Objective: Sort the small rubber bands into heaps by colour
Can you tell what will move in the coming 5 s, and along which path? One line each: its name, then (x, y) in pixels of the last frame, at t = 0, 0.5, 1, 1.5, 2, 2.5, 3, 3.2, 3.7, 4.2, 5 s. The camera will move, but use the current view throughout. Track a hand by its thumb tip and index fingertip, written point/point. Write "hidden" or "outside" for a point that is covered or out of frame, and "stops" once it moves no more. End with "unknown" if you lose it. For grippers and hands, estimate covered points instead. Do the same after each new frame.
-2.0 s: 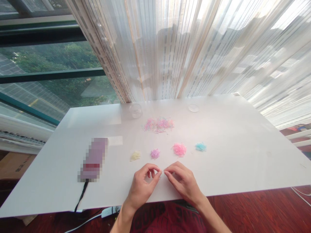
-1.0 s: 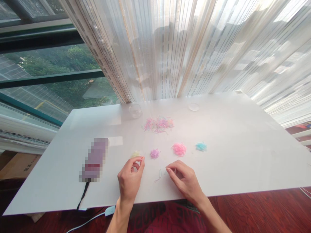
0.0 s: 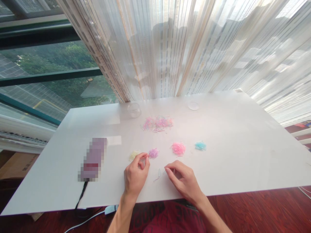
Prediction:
purple rubber band: (156, 179) (156, 179) (157, 179) (159, 174) (161, 171) (161, 171) (161, 171) (161, 170) (161, 170) (160, 170) (152, 163)
left hand: (146, 158)/(146, 155) (148, 161)/(147, 157) (154, 178)/(156, 181) (157, 174)/(160, 176) (159, 173)/(160, 172) (159, 172)/(160, 173) (158, 172)/(159, 173) (158, 171)/(159, 172) (158, 171)/(159, 172) (159, 172)/(160, 170) (151, 164)/(151, 165)
right hand: (167, 168)/(165, 172) (168, 168)/(165, 171) (169, 168)/(165, 168) (164, 176)/(160, 169) (166, 171)/(163, 172) (166, 171)/(163, 172) (165, 171)/(163, 172) (165, 170)/(162, 172) (165, 170)/(162, 172) (166, 171)/(162, 173) (167, 169)/(163, 167)

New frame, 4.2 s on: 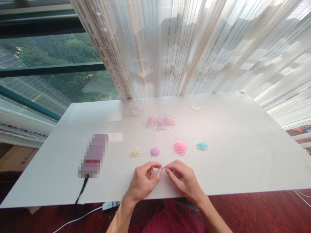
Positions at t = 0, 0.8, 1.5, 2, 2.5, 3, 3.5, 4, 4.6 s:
purple rubber band: (162, 168) (154, 161) (150, 151) (148, 152) hidden hidden hidden hidden hidden
left hand: (161, 170)/(162, 168) (153, 162)/(153, 163) (148, 154)/(149, 152) (145, 156)/(146, 153) (146, 158)/(147, 152) (158, 172)/(158, 172) (160, 171)/(162, 174) (160, 171)/(162, 170) (160, 169)/(162, 169)
right hand: (168, 169)/(164, 171) (169, 168)/(165, 165) (169, 168)/(165, 171) (169, 168)/(165, 171) (170, 167)/(166, 167) (175, 165)/(169, 165) (168, 170)/(163, 165) (167, 169)/(165, 170) (168, 168)/(165, 171)

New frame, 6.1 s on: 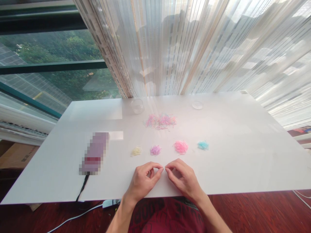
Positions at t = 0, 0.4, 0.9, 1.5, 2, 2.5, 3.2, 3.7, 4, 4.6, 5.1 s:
blue rubber band: (164, 168) (164, 168) (165, 167) (198, 149) (208, 141) (206, 140) hidden hidden hidden hidden hidden
right hand: (168, 168)/(166, 171) (169, 168)/(167, 171) (168, 168)/(167, 171) (199, 152)/(198, 152) (210, 142)/(208, 143) (215, 145)/(206, 141) (214, 146)/(207, 142) (172, 169)/(168, 164) (167, 169)/(164, 169) stops

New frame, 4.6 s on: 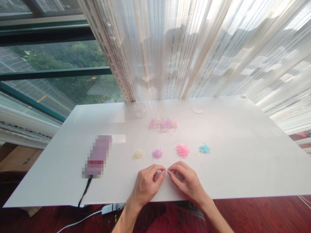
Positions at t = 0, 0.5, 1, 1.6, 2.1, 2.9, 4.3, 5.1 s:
blue rubber band: (167, 170) (166, 171) (167, 169) (167, 169) (166, 169) (167, 169) (167, 170) (190, 157)
right hand: (171, 172)/(168, 174) (170, 172)/(168, 174) (171, 171)/(168, 171) (172, 170)/(167, 167) (171, 170)/(167, 170) (171, 170)/(168, 171) (171, 170)/(169, 173) (192, 159)/(190, 159)

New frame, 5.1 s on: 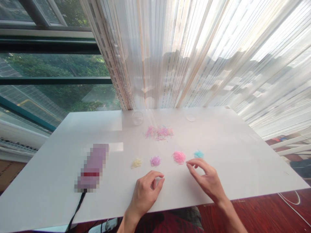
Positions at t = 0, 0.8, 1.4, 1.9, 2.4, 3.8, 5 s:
blue rubber band: (187, 162) (203, 151) hidden hidden hidden hidden hidden
left hand: (161, 179)/(164, 179) (161, 178)/(164, 182) (154, 149)/(156, 148) (171, 134)/(172, 130) unknown
right hand: (189, 164)/(187, 165) (211, 153)/(203, 149) (192, 172)/(187, 169) (193, 170)/(188, 167) (193, 169)/(188, 168) (171, 179)/(168, 178) (174, 175)/(171, 176)

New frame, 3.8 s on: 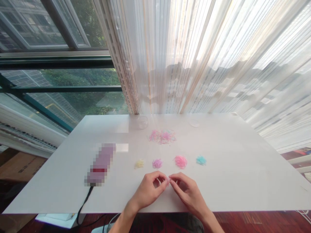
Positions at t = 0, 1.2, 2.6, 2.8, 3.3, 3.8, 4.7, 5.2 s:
left hand: (168, 181)/(169, 183) (160, 179)/(162, 180) (160, 181)/(163, 181) (160, 180)/(163, 181) (159, 180)/(162, 181) (160, 180)/(162, 181) (164, 184)/(166, 176) (167, 181)/(168, 175)

